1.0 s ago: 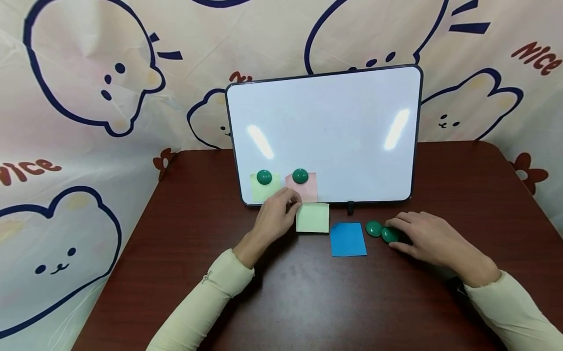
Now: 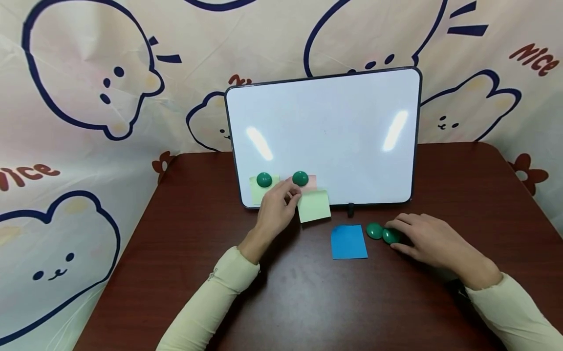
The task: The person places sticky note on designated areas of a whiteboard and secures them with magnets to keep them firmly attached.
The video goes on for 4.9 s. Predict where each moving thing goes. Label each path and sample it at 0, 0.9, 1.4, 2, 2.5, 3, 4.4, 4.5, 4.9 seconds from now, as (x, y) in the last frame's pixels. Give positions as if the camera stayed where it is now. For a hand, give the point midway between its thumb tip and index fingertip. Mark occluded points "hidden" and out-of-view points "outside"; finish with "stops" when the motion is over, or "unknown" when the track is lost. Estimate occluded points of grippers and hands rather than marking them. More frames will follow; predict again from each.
light green sticky note: (314, 206) (324, 198) (330, 196) (336, 187) stops
round green magnet: (391, 235) (390, 236) (390, 236) (390, 237) (389, 236) (387, 227) (360, 206) (358, 205) (354, 196)
left hand: (295, 195) (303, 188) (310, 183) (317, 176) stops
right hand: (384, 238) (383, 238) (383, 238) (384, 239) (383, 238) (380, 230) (354, 209) (351, 208) (347, 200)

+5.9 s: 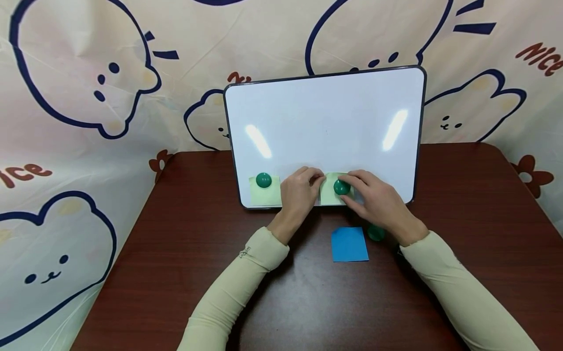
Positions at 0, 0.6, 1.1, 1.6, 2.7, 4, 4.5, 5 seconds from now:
light green sticky note: (334, 190) (333, 188) (331, 188) (334, 188) (347, 201) stops
blue sticky note: (350, 245) (350, 245) (350, 245) (350, 245) (350, 245) (351, 245) (346, 243) (347, 228)
round green magnet: (342, 187) (340, 180) (337, 177) stops
left hand: (319, 176) (319, 176) (319, 176) (319, 177) (323, 218) (333, 234) (331, 228) (331, 216)
right hand: (335, 189) (333, 183) (332, 180) (333, 179) (354, 213) (368, 235) stops

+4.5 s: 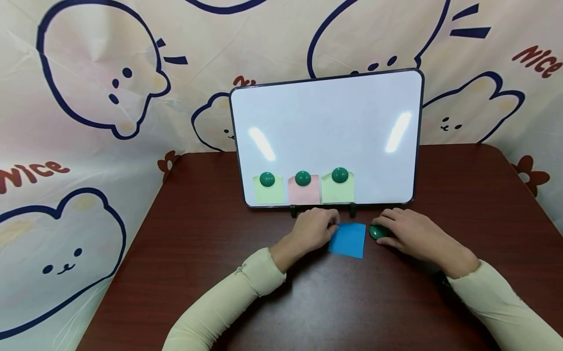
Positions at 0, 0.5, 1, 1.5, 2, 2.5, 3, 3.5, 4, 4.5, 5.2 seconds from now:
blue sticky note: (347, 240) (348, 226) (346, 219) (346, 215) (355, 206) (359, 201) (366, 197) (371, 192) (375, 185) stops
left hand: (333, 226) (332, 214) (331, 207) (332, 202) (340, 195) (343, 191) (349, 188) (353, 183) (357, 176) stops

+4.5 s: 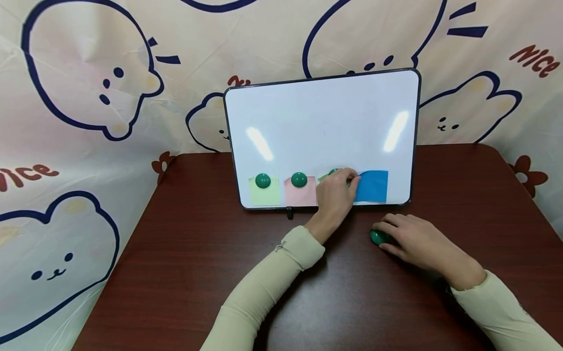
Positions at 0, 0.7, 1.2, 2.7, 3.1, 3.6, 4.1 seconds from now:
round green magnet: (379, 236) (380, 233) (380, 230) (380, 204) (379, 198) (373, 196) (373, 190)
right hand: (371, 239) (372, 235) (373, 232) (370, 206) (371, 201) (365, 197) (367, 192)

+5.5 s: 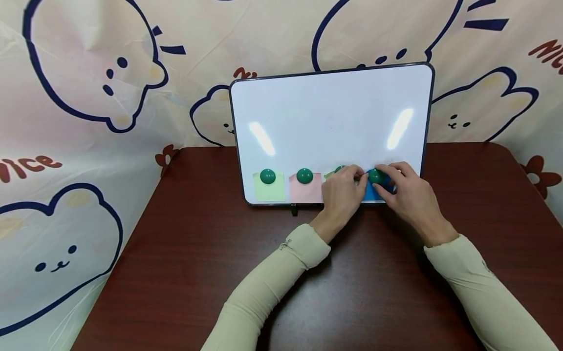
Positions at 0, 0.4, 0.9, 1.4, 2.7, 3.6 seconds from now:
left hand: (360, 175) (359, 174) (360, 176) (360, 188) (306, 211) (285, 213)
right hand: (370, 177) (371, 175) (371, 176) (371, 185) (347, 209) (362, 214)

